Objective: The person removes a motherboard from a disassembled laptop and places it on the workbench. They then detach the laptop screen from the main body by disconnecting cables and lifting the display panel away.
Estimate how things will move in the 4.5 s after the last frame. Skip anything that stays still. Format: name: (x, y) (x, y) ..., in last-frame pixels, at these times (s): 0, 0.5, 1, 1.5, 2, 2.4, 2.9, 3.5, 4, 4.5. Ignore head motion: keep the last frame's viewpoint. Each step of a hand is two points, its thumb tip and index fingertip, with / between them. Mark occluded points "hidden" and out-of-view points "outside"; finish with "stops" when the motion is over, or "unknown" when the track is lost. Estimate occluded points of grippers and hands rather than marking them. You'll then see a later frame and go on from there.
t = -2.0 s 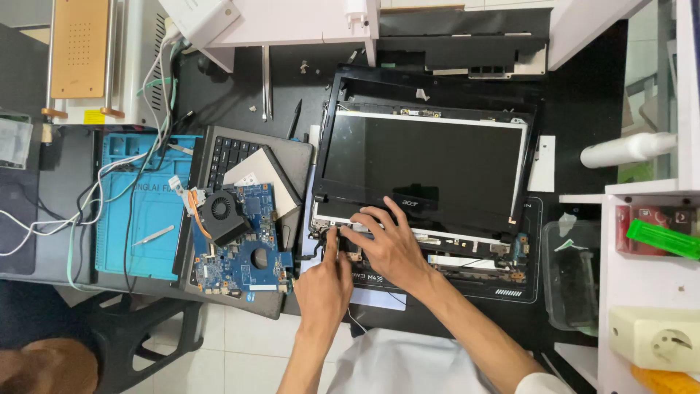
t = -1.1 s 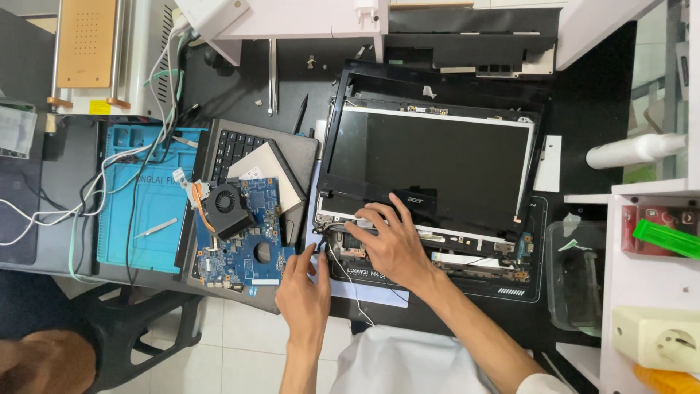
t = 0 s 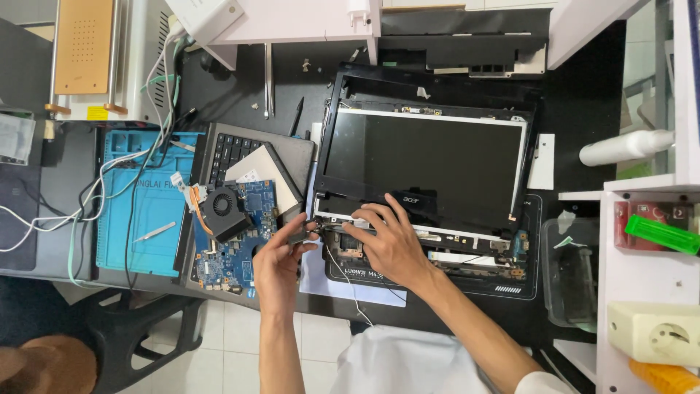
black display cable with connector: (300, 234) (303, 245) (304, 252) (313, 246) (306, 259) (312, 246) (300, 221) (338, 235) (297, 257) (297, 257)
left hand: (285, 248)/(301, 217) (304, 243)/(309, 225) (303, 253)/(312, 232) (314, 241)/(324, 232) (313, 256)/(308, 252) (319, 239)/(318, 222) (311, 227)/(320, 230) (319, 256)/(343, 231) (277, 260)/(254, 253) (287, 256)/(270, 252)

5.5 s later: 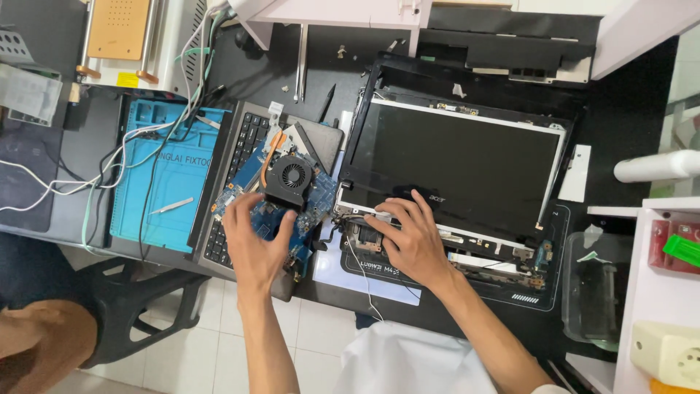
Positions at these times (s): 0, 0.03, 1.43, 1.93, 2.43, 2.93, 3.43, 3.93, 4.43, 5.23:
blue motherboard: (276, 206) (274, 205) (278, 198) (276, 200) (258, 217) (364, 230) (371, 229) (370, 229) (372, 230) (370, 236)
black cooling fan with copper heat pipe: (288, 177) (286, 176) (238, 131) stops
left hand: (293, 215)/(262, 194) (295, 207)/(257, 181) (243, 184)/(222, 167) (243, 207)/(218, 190) (212, 258)/(196, 257) (328, 280)/(325, 295) (336, 281)/(332, 289) (336, 279)/(332, 288) (334, 278)/(330, 289) (334, 283)/(339, 281)
right hand: (387, 236)/(367, 218) (387, 236)/(367, 218) (389, 234)/(369, 216) (388, 234)/(368, 216) (380, 228)/(374, 212) (417, 222)/(407, 200) (421, 225)/(413, 201) (421, 224)/(413, 202) (422, 225)/(414, 205) (421, 232)/(410, 211)

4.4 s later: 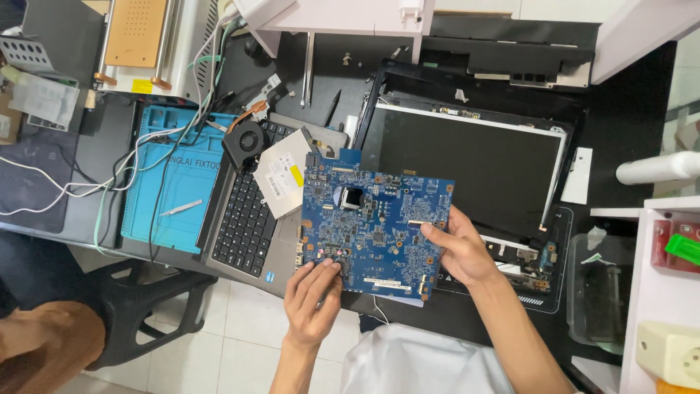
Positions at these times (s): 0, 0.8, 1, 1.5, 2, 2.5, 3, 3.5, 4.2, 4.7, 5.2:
blue motherboard: (376, 231) (375, 237) (372, 237) (277, 226) (237, 210) (247, 208) (255, 204) (262, 208) stops
laptop screen and chassis: (458, 173) (458, 173) (458, 173) (458, 173) (458, 173) (458, 173) (458, 173) (459, 181) (463, 185) (470, 183) (468, 181)
black Acer screen bezel: (464, 147) (464, 147) (464, 147) (464, 147) (464, 147) (464, 147) (464, 147) (464, 147) (464, 147) (464, 147) (476, 155)
left hand: (339, 278)/(336, 288) (339, 283)/(344, 280) (344, 294)/(329, 266) (241, 258)/(244, 251) (217, 249)/(212, 245) (233, 247)/(225, 255) (243, 238)/(235, 253) (362, 225)/(362, 216) (374, 224)/(367, 225) (377, 222)/(371, 218) (377, 225)/(357, 193)
right hand: (425, 227)/(417, 208) (424, 233)/(414, 214) (415, 229)/(406, 214) (410, 228)/(405, 207) (429, 239)/(428, 228) (471, 251)/(464, 241) (485, 260)/(483, 244) (462, 265)/(455, 242) (418, 255)/(404, 234) (427, 252)/(415, 235) (550, 254)/(577, 233)

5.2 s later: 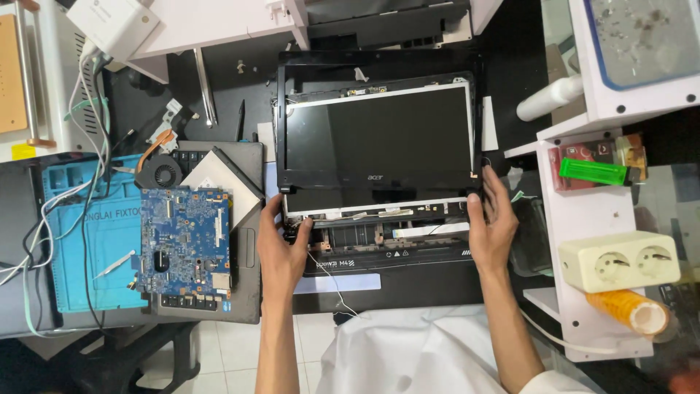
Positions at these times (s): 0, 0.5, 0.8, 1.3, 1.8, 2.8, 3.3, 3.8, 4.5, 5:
left hand: (309, 221)/(280, 196) (309, 225)/(280, 199) (311, 224)/(282, 199) (313, 225)/(287, 200) (311, 227)/(288, 200) (305, 230)/(289, 204) (301, 224)/(291, 203) (281, 233)/(296, 216) (298, 245)/(295, 233) (294, 242)/(290, 238)
right hand: (471, 196)/(489, 169) (483, 201)/(489, 174) (489, 201)/(489, 173) (492, 201)/(491, 170) (487, 199)/(488, 170) (490, 209)/(488, 175) (496, 208)/(488, 175) (397, 221)/(390, 205) (320, 230)/(313, 221) (313, 227)/(309, 223)

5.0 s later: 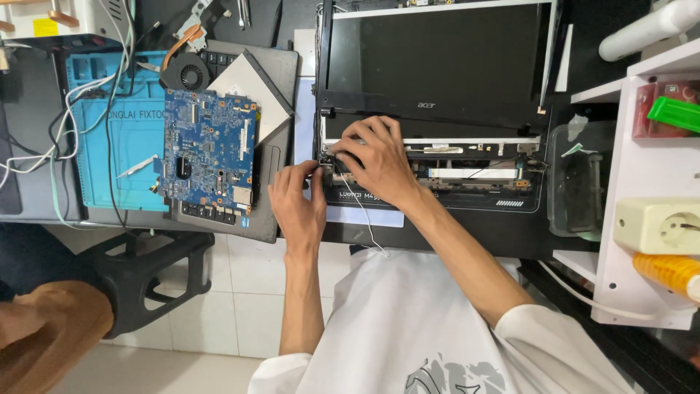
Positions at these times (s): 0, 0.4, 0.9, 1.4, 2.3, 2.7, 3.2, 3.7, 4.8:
black display cable with connector: (323, 167) (325, 183) (328, 183) (327, 181) (328, 177) (332, 179) (334, 186) stops
left hand: (319, 171)/(315, 166) (336, 180)/(330, 179) (333, 180)/(329, 170) (333, 178)/(328, 168) (337, 168)/(336, 172) (342, 168)/(339, 173) (339, 181)/(335, 175) stops
right hand: (342, 158)/(338, 153) (341, 159)/(337, 153) (336, 157)/(338, 152) (343, 165)/(333, 156) (342, 163)/(340, 156) (355, 173)/(340, 156) (347, 168)/(339, 158) stops

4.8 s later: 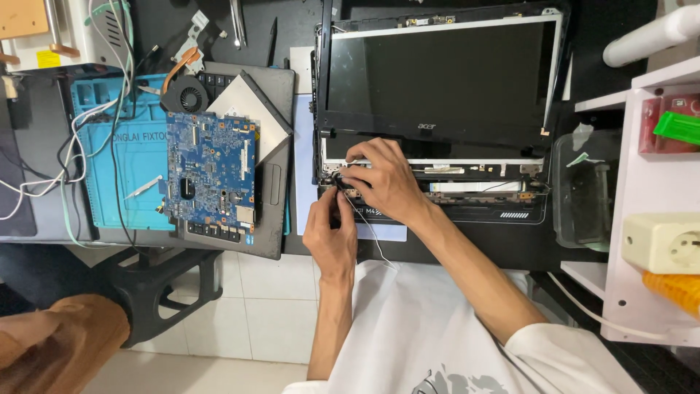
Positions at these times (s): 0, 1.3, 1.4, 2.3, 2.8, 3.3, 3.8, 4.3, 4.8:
black Acer screen bezel: (439, 66) (439, 66) (439, 66) (439, 66) (444, 64) (441, 77) (437, 87) (436, 96) (437, 95)
black display cable with connector: (336, 204) (341, 210) (341, 210) (347, 224) stops
left hand: (340, 196)/(334, 188) (343, 200)/(335, 186) (344, 199)/(336, 186) (319, 190)/(320, 192) (320, 144)/(324, 125) (327, 160)/(327, 145) (323, 167)/(328, 162) (330, 158)/(326, 141) (325, 147)/(318, 133)
right hand: (346, 181)/(346, 173) (342, 183)/(334, 174) (341, 183)/(333, 174) (338, 186)/(335, 175) (339, 184)/(337, 174) (341, 183)/(344, 153) (342, 189)/(347, 155) (351, 172)/(348, 160) (396, 184)/(391, 147)

